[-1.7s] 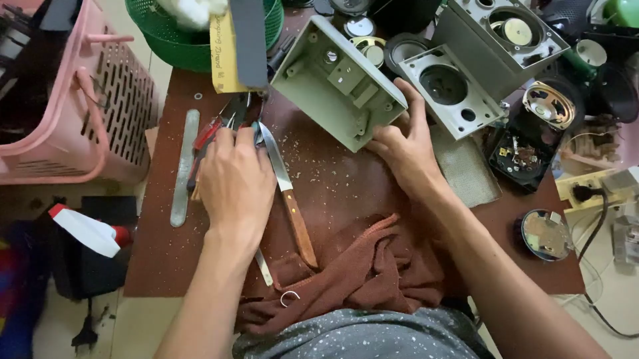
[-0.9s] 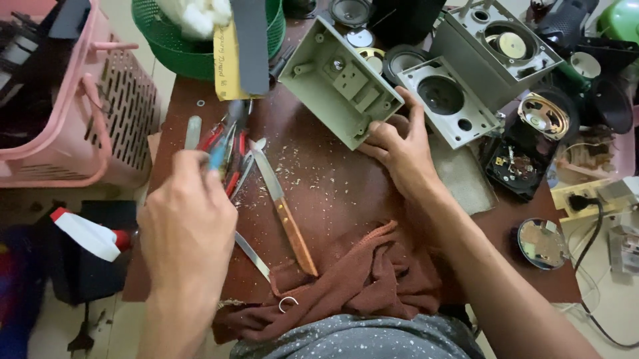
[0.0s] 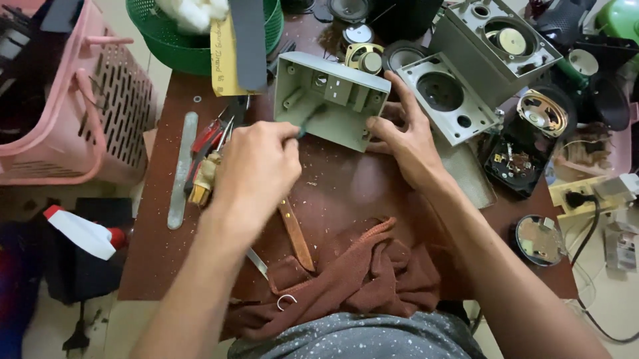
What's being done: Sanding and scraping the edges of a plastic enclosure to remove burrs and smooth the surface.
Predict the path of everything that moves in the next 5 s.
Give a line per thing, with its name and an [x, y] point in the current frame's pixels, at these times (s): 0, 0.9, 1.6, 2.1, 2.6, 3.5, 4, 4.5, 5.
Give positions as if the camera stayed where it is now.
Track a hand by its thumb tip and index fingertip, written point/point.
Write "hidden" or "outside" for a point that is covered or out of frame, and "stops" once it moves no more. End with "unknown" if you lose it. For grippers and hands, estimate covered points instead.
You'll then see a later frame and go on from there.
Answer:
grey plastic enclosure shell: [330, 100] [324, 110] [338, 98] [363, 79] [357, 85] [340, 106] stops
blue-handled toothbrush: [302, 130] [322, 149] [295, 163] [346, 204] [288, 185] [324, 162] [342, 168] [323, 155] [329, 170]
left hand: [290, 144]/[303, 139] [310, 167]/[320, 148] [288, 209]/[300, 170] [332, 242]/[342, 209] [276, 232]/[284, 199] [304, 198]/[322, 170] [325, 202]/[344, 187] [307, 194]/[329, 178] [269, 186]/[285, 164]
right hand: [369, 121]/[390, 73] [372, 136]/[376, 72] [367, 144]/[396, 81] [390, 134]/[426, 86] [379, 134]/[419, 86] [373, 141]/[398, 87] [367, 137]/[403, 82] [364, 140]/[400, 82] [364, 141]/[400, 83]

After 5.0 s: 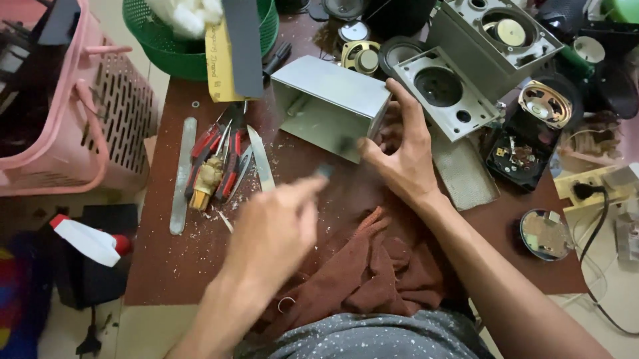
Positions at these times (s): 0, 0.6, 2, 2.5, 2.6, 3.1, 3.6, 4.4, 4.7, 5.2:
blue-handled toothbrush: [324, 172] [321, 165] [314, 142] [290, 144] [312, 138] [273, 153] [267, 139] [233, 141] [235, 159] [235, 159]
wooden-handled knife: [267, 184] [267, 184] [267, 184] [267, 184] [267, 184] [267, 184] [267, 184] [267, 184] [269, 193] [287, 194]
left hand: [265, 190]/[280, 167] [300, 205]/[321, 175] [304, 175]/[317, 160] [282, 179]/[289, 151] [297, 173]/[310, 153] [268, 190]/[280, 174] [260, 174]/[270, 151] [225, 159]/[222, 141] [289, 207]/[261, 206] [300, 198]/[280, 193]
right hand: [359, 141]/[392, 81] [374, 125]/[382, 98] [355, 148]/[386, 94] [351, 148]/[386, 95] [346, 152]/[388, 93] [347, 152]/[390, 92] [348, 148]/[391, 90] [356, 142]/[393, 96] [352, 142]/[388, 94] [299, 193]/[307, 218]

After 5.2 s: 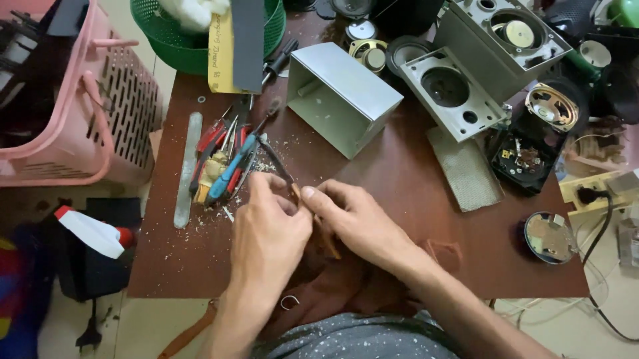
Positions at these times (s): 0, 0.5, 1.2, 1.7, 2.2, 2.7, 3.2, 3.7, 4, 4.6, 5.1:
grey plastic enclosure shell: [341, 98] [341, 98] [341, 98] [341, 98] [341, 98] [341, 98] [341, 98] [341, 98] [341, 98] [341, 98] [347, 70]
blue-handled toothbrush: [241, 155] [252, 152] [257, 148] [284, 193] [301, 161] [291, 194] [248, 156] [285, 165] [271, 156] [299, 182] [282, 143]
wooden-handled knife: [296, 190] [323, 162] [344, 150] [351, 147] [352, 146] [323, 168] [328, 174] [328, 167] [329, 168] [370, 108] [410, 47]
left hand: [307, 196]/[286, 191] [251, 165]/[242, 148] [253, 166]/[240, 163] [281, 222]/[281, 209] [295, 183]/[302, 180] [285, 213]/[294, 182] [250, 182]/[254, 158] [278, 199]/[286, 172] [256, 185]/[261, 157] [300, 211]/[297, 176] [276, 180]/[283, 152]
right hand: [306, 191]/[313, 216] [336, 171]/[328, 167] [359, 170]/[348, 166] [360, 169]/[353, 170] [362, 167]/[355, 171] [339, 178]/[331, 187] [344, 183]/[343, 199] [351, 174]/[348, 170] [354, 172]/[348, 177] [352, 143]/[385, 152] [391, 103]/[402, 104]

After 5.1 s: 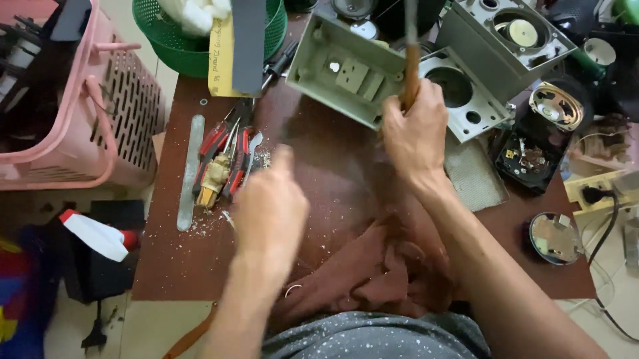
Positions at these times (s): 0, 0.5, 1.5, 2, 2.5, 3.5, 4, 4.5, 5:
grey plastic enclosure shell: [349, 72] [358, 73] [347, 107] [344, 113] [344, 120] [343, 128] stops
blue-handled toothbrush: [285, 146] [302, 128] [283, 141] stops
wooden-handled knife: [412, 48] [429, 59] [368, 120] [285, 180] [269, 191] [275, 170] [278, 181] [265, 184] [263, 184]
left hand: [278, 182]/[285, 154] [285, 169]/[296, 135] [379, 136]/[391, 115] [299, 182]/[300, 154] [294, 192]/[283, 170] [288, 155]/[295, 142] [293, 168]/[301, 160] [280, 171]/[291, 160] [273, 173]/[286, 161]
right hand: [393, 104]/[404, 105] [406, 113]/[414, 116] [384, 145]/[400, 147] [364, 149]/[413, 81] [377, 134]/[401, 74] [378, 147]/[389, 98] [375, 154]/[380, 96] stops

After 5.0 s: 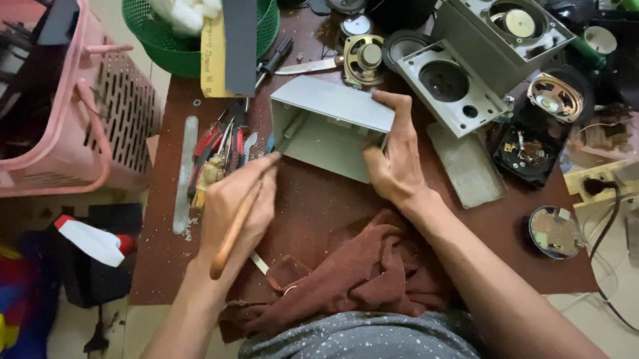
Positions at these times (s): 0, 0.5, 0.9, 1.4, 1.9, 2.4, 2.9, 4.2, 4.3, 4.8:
wooden-handled knife: [258, 185] [271, 189] [271, 188] [279, 184] [261, 174] [267, 181] [261, 180] [259, 171] [263, 171] [271, 161]
left hand: [267, 174]/[279, 161] [286, 178]/[295, 166] [302, 170]/[292, 163] [298, 164]/[304, 159] [278, 155]/[287, 151] [281, 163]/[288, 156] [277, 162]/[284, 155] [276, 156]/[284, 147] [279, 156]/[286, 149] [282, 148]/[290, 143]

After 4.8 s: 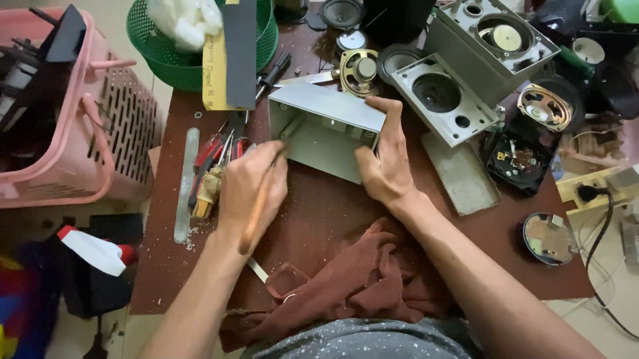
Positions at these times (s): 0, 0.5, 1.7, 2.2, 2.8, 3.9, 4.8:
wooden-handled knife: [270, 172] [272, 168] [283, 167] [284, 148] [286, 143] [284, 145] [294, 152]
left hand: [280, 159]/[288, 154] [294, 158]/[301, 152] [301, 157]/[308, 151] [295, 144]/[304, 139] [303, 141]/[314, 140] [292, 140]/[299, 138] [298, 147]/[306, 143]
right hand: [364, 154]/[368, 101] [364, 149]/[368, 96] [362, 140]/[366, 94] [364, 136]/[369, 95] [360, 142]/[365, 95] [361, 146]/[365, 100] [356, 151]/[362, 99]

